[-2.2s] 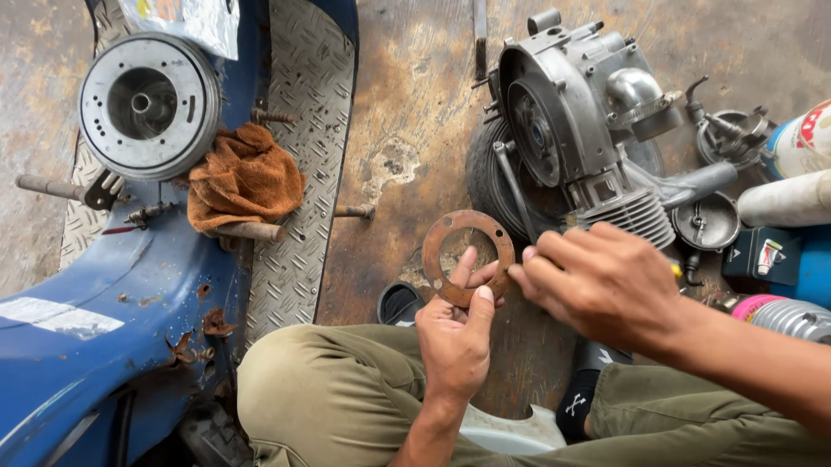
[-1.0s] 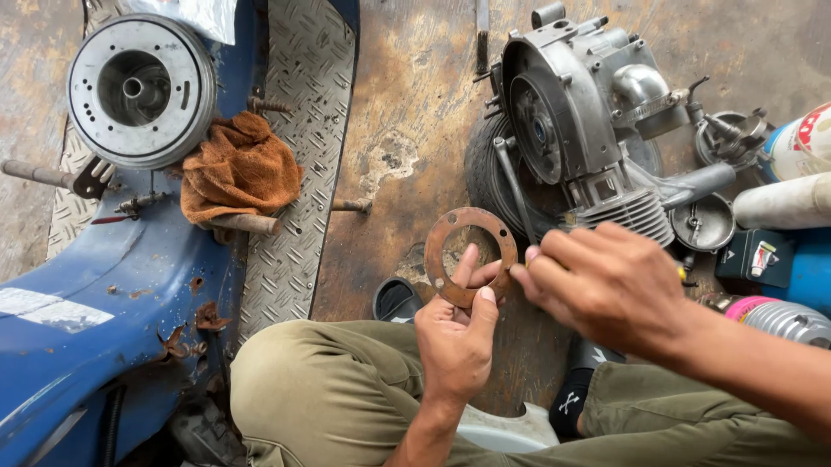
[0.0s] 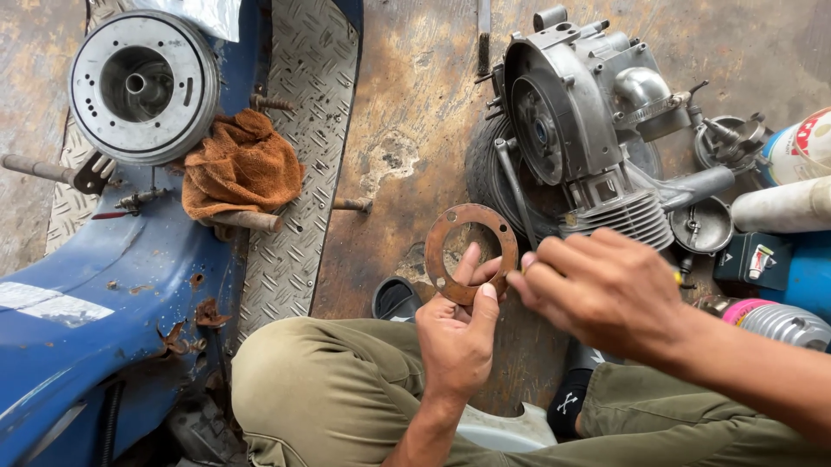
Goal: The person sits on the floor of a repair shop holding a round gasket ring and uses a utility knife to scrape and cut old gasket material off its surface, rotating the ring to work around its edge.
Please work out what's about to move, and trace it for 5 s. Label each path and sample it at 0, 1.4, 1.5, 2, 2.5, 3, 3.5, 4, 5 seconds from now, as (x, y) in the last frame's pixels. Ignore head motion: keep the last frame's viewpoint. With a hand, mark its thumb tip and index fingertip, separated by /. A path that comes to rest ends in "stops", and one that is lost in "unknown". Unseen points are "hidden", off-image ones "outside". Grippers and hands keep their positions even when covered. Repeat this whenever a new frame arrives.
right hand: (520, 275)/(546, 281) (521, 266)/(548, 274) (520, 275)/(545, 283) (518, 271)/(544, 276) (521, 260)/(547, 267) (516, 268)/(540, 272) (516, 265)/(542, 272) (527, 253)/(546, 258) (519, 277)/(544, 286)

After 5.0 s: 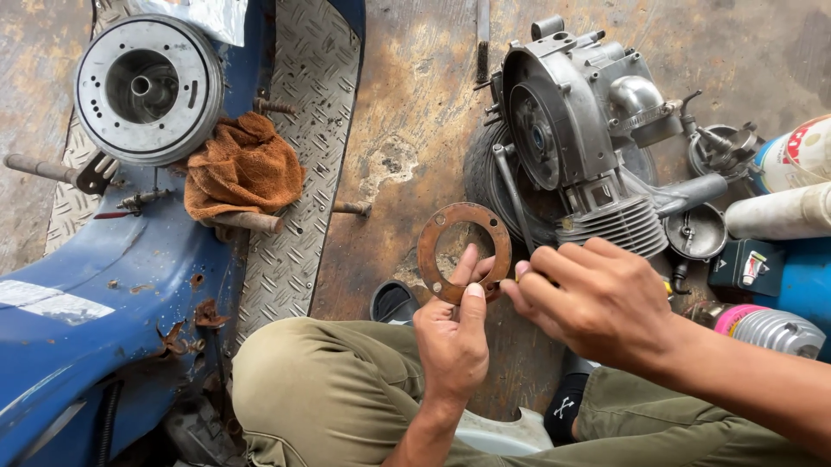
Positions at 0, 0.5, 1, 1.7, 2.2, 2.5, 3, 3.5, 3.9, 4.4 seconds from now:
round copper-brown gasket ring: (465, 253) (472, 259) (463, 262) (481, 264) (455, 256) (456, 257) (457, 262) stops
yellow utility knife: (580, 283) (632, 246) (609, 234) (576, 278) (582, 255) (581, 266) (588, 273) (591, 272) (588, 278) (594, 270)
left hand: (477, 293)/(475, 250) (479, 303)/(487, 259) (472, 307)/(476, 256) (505, 301)/(497, 259) (480, 287)/(480, 271) (483, 289)/(484, 273) (487, 293)/(485, 278) stops
right hand: (513, 278)/(538, 287) (588, 238)/(594, 236) (573, 240)/(554, 224) (531, 258)/(526, 267) (545, 260)/(549, 222) (526, 270)/(544, 254) (521, 270)/(546, 277) (521, 269)/(545, 273) (519, 279)/(541, 279) (525, 265)/(548, 271)

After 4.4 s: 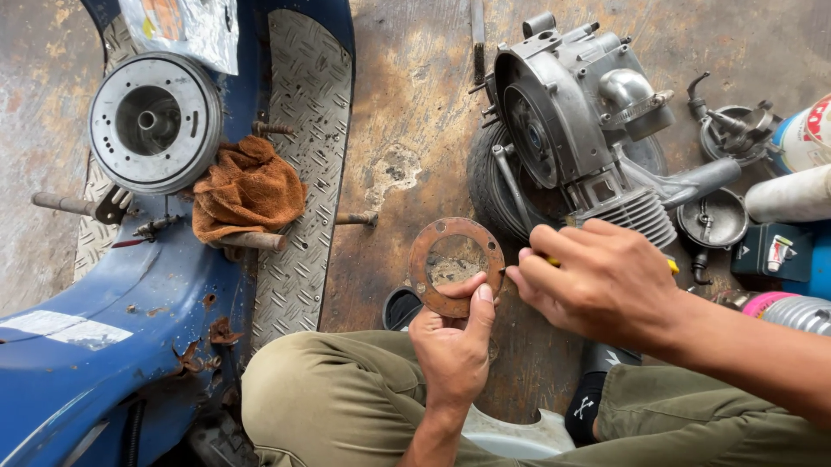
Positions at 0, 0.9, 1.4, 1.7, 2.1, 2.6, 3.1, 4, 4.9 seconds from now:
left hand: (488, 296)/(485, 281) (485, 296)/(482, 279) (486, 295)/(483, 278) (488, 296)/(485, 280) (486, 296)/(481, 280) (485, 296)/(482, 282) (485, 298)/(484, 283) (486, 304)/(479, 289) (493, 301)/(456, 299)
right hand: (520, 264)/(542, 269) (515, 282)/(531, 278) (514, 286)/(531, 281) (518, 267)/(537, 269) (515, 274)/(535, 275) (515, 276)/(536, 279) (515, 285)/(534, 282) (515, 279)/(536, 280) (521, 272)/(542, 273)

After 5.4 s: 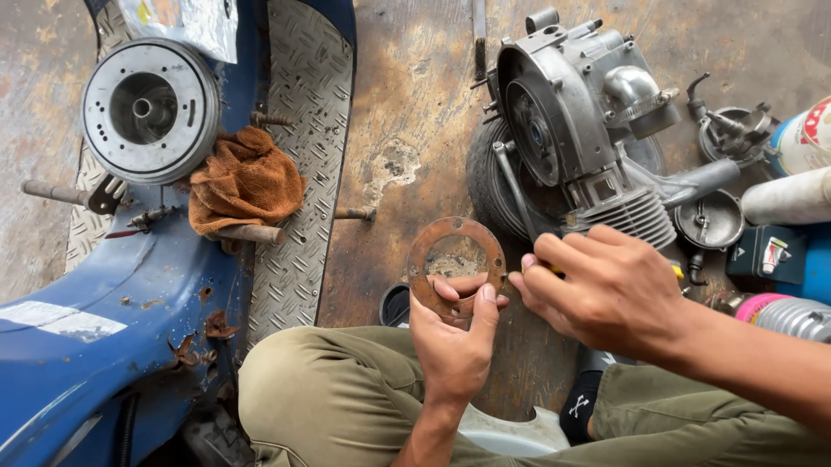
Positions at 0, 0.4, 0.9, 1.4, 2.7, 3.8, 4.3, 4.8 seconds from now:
left hand: (492, 297)/(457, 296) (492, 298)/(460, 297) (491, 296)/(462, 294) (491, 298)/(464, 295) (495, 301)/(469, 297) (499, 303)/(476, 295) (498, 304)/(472, 299) (500, 303)/(480, 290)

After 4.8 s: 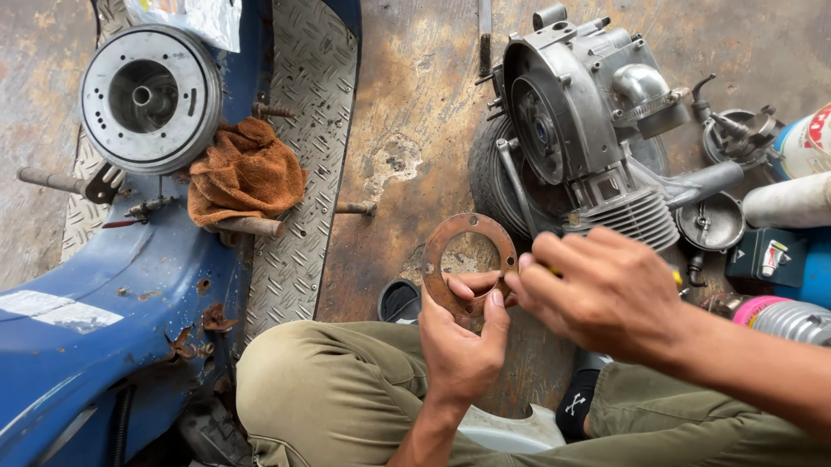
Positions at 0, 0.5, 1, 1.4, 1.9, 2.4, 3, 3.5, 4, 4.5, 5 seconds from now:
left hand: (501, 300)/(480, 286) (498, 303)/(470, 298) (495, 299)/(472, 291) (494, 299)/(474, 287) (495, 299)/(470, 291) (495, 300)/(468, 293) (495, 301)/(466, 297) (493, 299)/(469, 291) (493, 301)/(467, 296) (493, 300)/(468, 294) (475, 306)/(461, 290)

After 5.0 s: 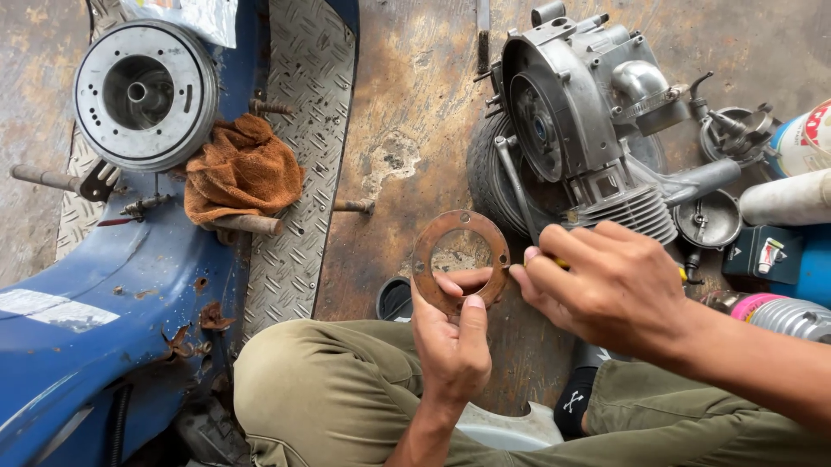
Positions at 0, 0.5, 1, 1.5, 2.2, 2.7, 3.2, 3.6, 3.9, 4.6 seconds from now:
yellow utility knife: (591, 267) (583, 277) (582, 276) (586, 269) (586, 270) (582, 276) (581, 282) (585, 269) stops
right hand: (521, 263)/(551, 273) (514, 277)/(535, 279) (515, 275)/(537, 279) (516, 263)/(543, 271) (517, 265)/(543, 272) (512, 274)/(533, 278) (514, 280)/(533, 283) (516, 262)/(538, 272) (516, 261)/(541, 269) (517, 267)/(545, 274)

